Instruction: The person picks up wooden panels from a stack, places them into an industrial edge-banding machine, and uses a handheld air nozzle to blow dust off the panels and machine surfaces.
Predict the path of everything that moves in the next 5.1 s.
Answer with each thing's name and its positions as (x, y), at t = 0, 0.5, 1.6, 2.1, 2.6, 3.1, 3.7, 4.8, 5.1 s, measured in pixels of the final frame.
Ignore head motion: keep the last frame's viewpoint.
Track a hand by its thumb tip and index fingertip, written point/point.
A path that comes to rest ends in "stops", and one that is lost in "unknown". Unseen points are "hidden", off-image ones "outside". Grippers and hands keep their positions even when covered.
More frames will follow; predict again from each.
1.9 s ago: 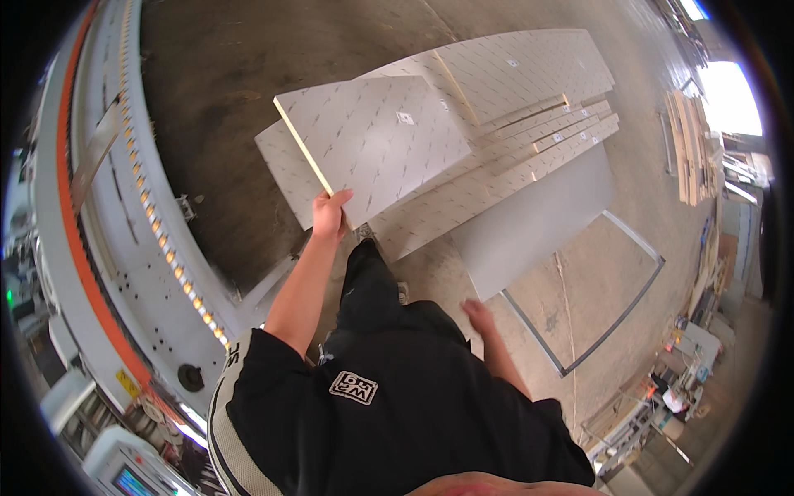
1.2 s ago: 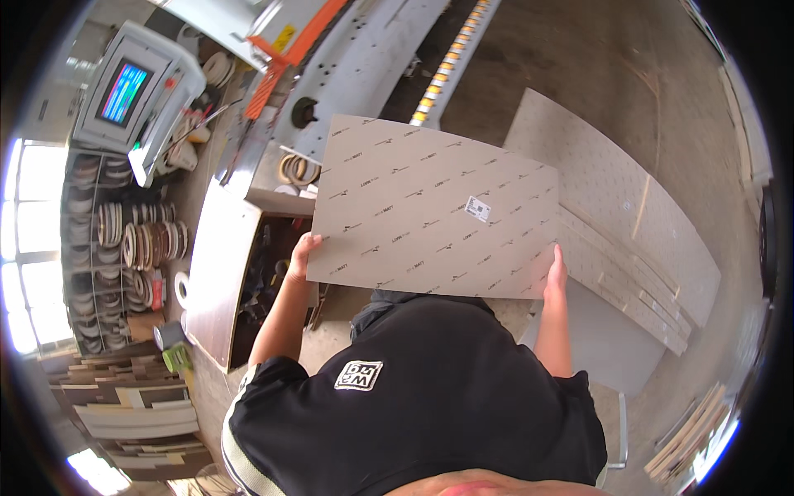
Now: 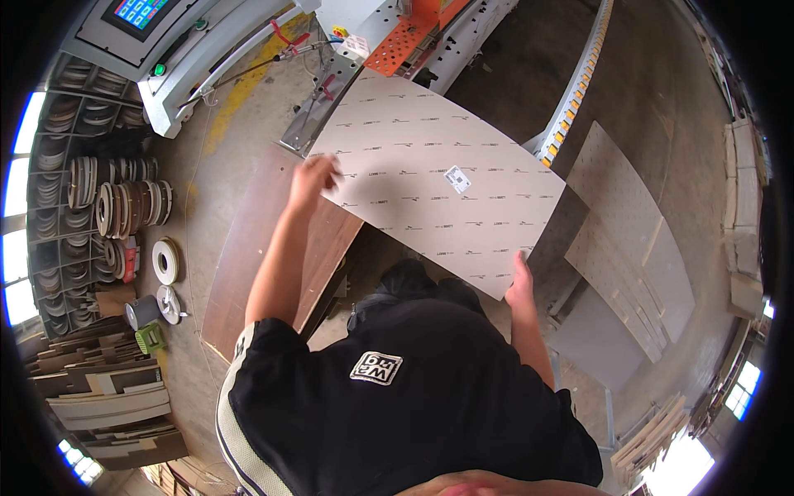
long air blow gun with hose: (254, 68) (254, 68) (142, 109) (302, 151) (462, 250) (381, 266) (261, 262) (445, 176) (463, 242)
left hand: (330, 159)/(335, 164) (279, 66)/(278, 65) (158, 101)/(149, 112) (285, 193)/(272, 188) (415, 273)/(409, 259) (348, 299)/(340, 284) (268, 300)/(258, 298) (423, 206)/(410, 195) (420, 265)/(412, 250)
right hand: (519, 252)/(508, 244) (527, 254)/(515, 248) (521, 274)/(516, 279) (513, 262)/(497, 264) (515, 264)/(497, 267) (522, 256)/(500, 259) (509, 252)/(495, 261) stops

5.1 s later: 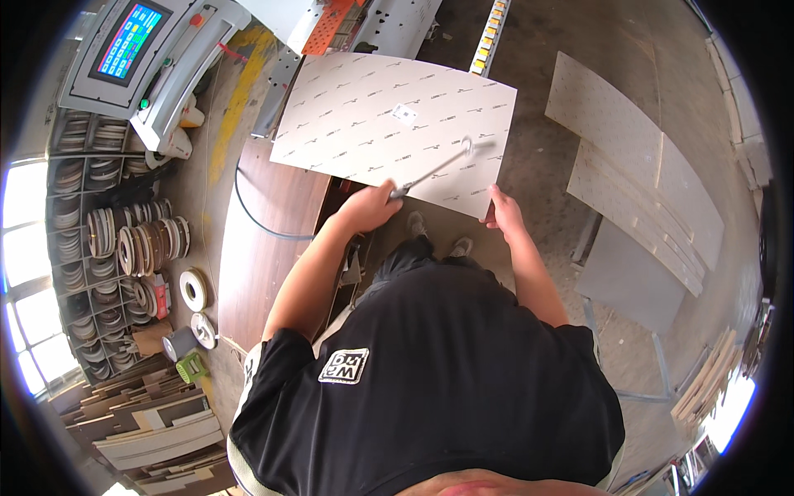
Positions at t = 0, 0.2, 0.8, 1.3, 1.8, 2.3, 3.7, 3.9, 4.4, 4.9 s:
beige laminated panel with label: (395, 126) (397, 127) (371, 141) (368, 143) (357, 148) (368, 129) (425, 32) (482, 18) stops
long air blow gun with hose: (432, 172) (345, 211) (320, 240) (384, 277) (265, 211) (366, 260) (353, 180) (429, 177) (544, 189) (505, 226)
left hand: (398, 205)/(388, 195) (320, 256)/(312, 253) (329, 285)/(316, 283) (362, 312)/(353, 301) (296, 230)/(297, 236) (344, 288)/(341, 286) (323, 221)/(313, 215) (379, 211)/(375, 197) (490, 192)/(489, 177) (450, 229)/(447, 214)
right hand: (493, 186)/(481, 199) (495, 187)/(484, 200) (496, 184)/(486, 199) (499, 181)/(491, 196) (498, 179)/(489, 195) (499, 184)/(490, 199) (518, 103)/(515, 102) (542, 167)/(537, 166) (507, 318)/(503, 320) (588, 240)/(580, 238)

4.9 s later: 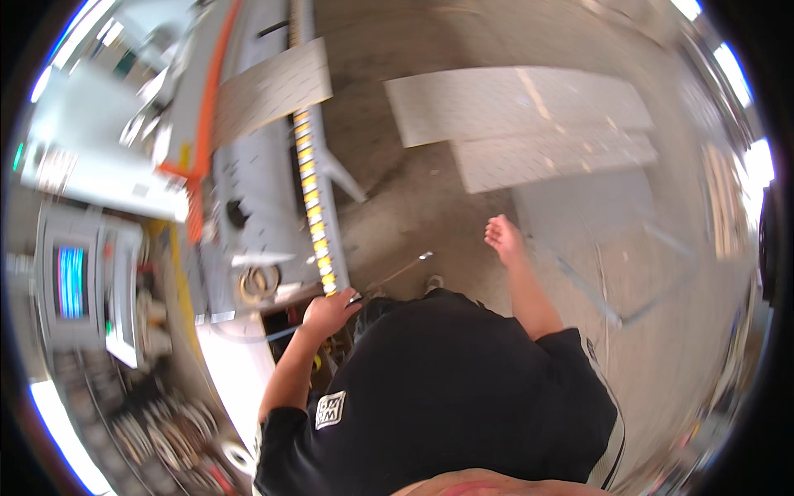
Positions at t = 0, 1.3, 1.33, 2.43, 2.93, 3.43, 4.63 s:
long air blow gun with hose: (391, 277) (160, 264) stops
left hand: (359, 306)/(351, 295) (215, 235)/(213, 235) (229, 228)/(227, 227) (523, 159)/(523, 161) (545, 127)/(539, 125) (546, 133)/(537, 133) (517, 117)/(514, 113)
right hand: (501, 218)/(492, 223) (476, 297)/(476, 301) (479, 293)/(478, 298) (549, 302)/(542, 307) (556, 283)/(546, 289) (558, 272)/(548, 276) (598, 217)/(595, 223)

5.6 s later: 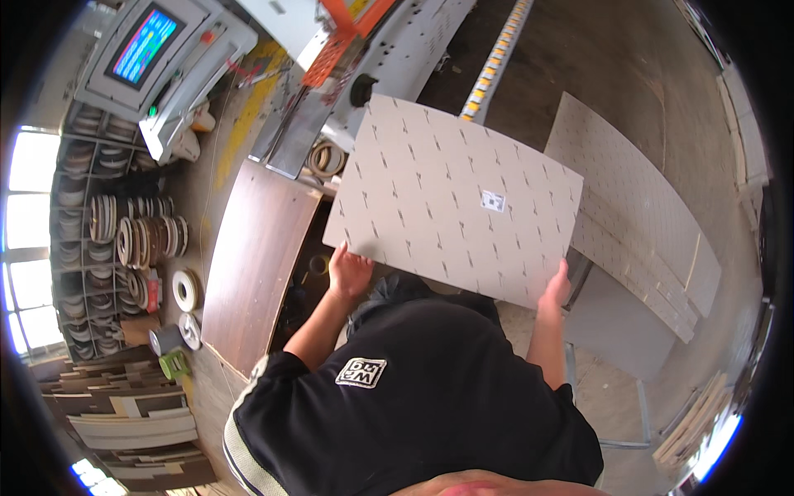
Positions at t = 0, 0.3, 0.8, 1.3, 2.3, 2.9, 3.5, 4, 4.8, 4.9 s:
beige laminated panel with label: (453, 198) (438, 194) (429, 185) (429, 183) (441, 196) (435, 195) (431, 198) (432, 197) (430, 188) (429, 187)
long air blow gun with hose: (258, 78) (258, 78) (258, 78) (178, 134) (477, 258) (426, 333) (426, 356) (278, 282) (285, 253) (287, 234)
left hand: (352, 250)/(358, 248) (372, 253)/(378, 259) (287, 101)/(275, 99) (215, 119)/(214, 125) (429, 274)/(418, 259) (380, 340)/(372, 326) (381, 369)/(373, 355) (298, 296)/(298, 302) (299, 284)/(293, 286) (292, 264)/(285, 268)
right hand: (563, 259)/(551, 261) (544, 246)/(531, 248) (538, 263)/(533, 266) (532, 280)/(528, 281) (527, 270)/(512, 273) (529, 260)/(518, 263) (523, 256)/(514, 263) (523, 255)/(514, 260) (519, 258)/(509, 263) (516, 250)/(503, 251)

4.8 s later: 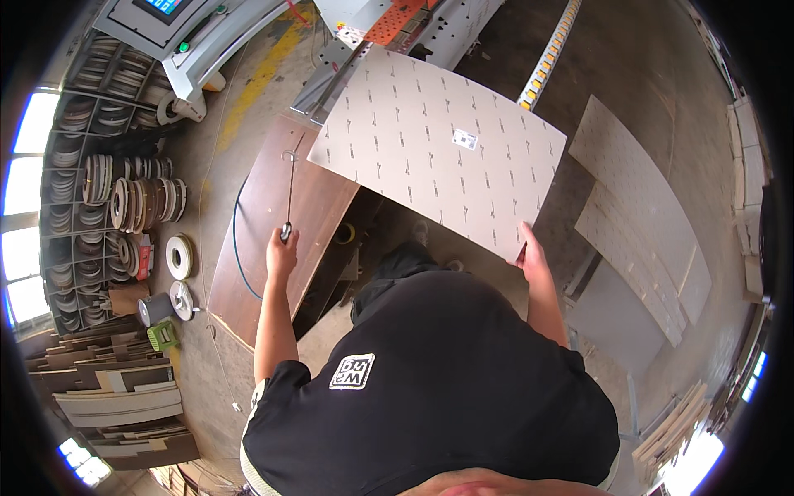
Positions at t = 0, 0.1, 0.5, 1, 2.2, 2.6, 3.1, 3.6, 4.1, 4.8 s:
beige laminated panel with label: (440, 146) (439, 146) (439, 142) (451, 117) (543, 51) (543, 51) (543, 51) hidden hidden hidden
long air blow gun with hose: (290, 196) (296, 177) (307, 158) (419, 231) (306, 63) (346, 92) hidden hidden hidden hidden
left hand: (299, 234)/(292, 237) (293, 214)/(285, 218) (310, 199)/(299, 202) (376, 265)/(367, 256) (302, 60)/(299, 63) (510, 269)/(513, 266) (539, 421)/(533, 421) (541, 469)/(532, 470) (563, 476)/(560, 473) (616, 466)/(615, 463)
right hand: (521, 225)/(510, 230) (518, 217)/(505, 218) (510, 214)/(498, 211) (523, 179)/(510, 181) (469, 327)/(460, 325) (477, 343)/(468, 338) (508, 415)/(505, 410) (462, 448)/(456, 448) (511, 469)/(510, 468) (574, 464)/(571, 464)

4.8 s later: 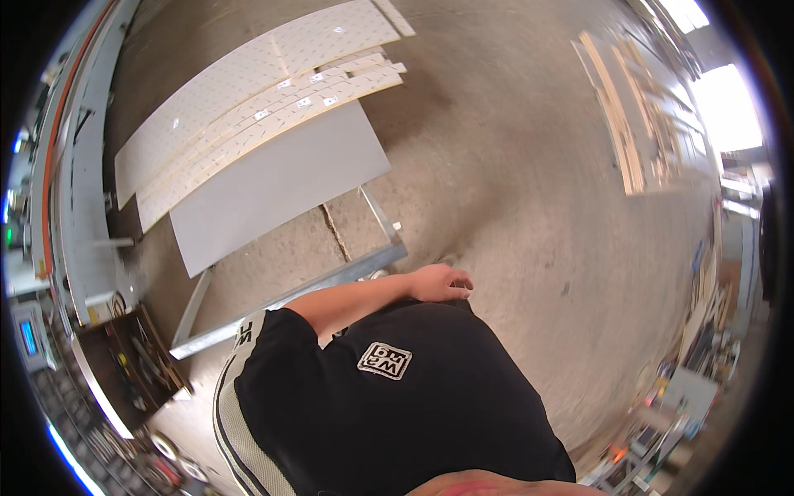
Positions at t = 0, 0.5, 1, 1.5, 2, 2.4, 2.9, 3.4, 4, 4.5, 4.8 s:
narrow beige wooden strip: (341, 94) (341, 94) (341, 94) (341, 94) (314, 115) (310, 137) stops
narrow beige wooden strip: (325, 87) (325, 87) (325, 87) (325, 87) (325, 87) (299, 93) (301, 103) (306, 111) (302, 108) (291, 87) (288, 80)
narrow beige wooden strip: (341, 69) (341, 69) (341, 69) (341, 69) (341, 69) (341, 69) (341, 69) (296, 62) (309, 95) hidden hidden
left hand: (463, 293)/(466, 287) (453, 182)/(452, 184) (387, 125)/(390, 129) (332, 120)/(334, 126) (327, 124)/(329, 131) (325, 144)/(326, 151) (320, 124)/(309, 132) (327, 118)/(319, 109) (325, 114)/(317, 102) (313, 103)/(302, 94) (318, 98)/(313, 110)
right hand: (474, 333)/(472, 335) (540, 166)/(538, 170) (466, 116)/(467, 119) (402, 85)/(411, 85) (403, 100)/(409, 101) (392, 86)/(385, 75) (401, 90)/(391, 82) (382, 72)/(372, 62) (390, 81)/(380, 72) (379, 82)/(367, 72) (388, 76)/(378, 68)

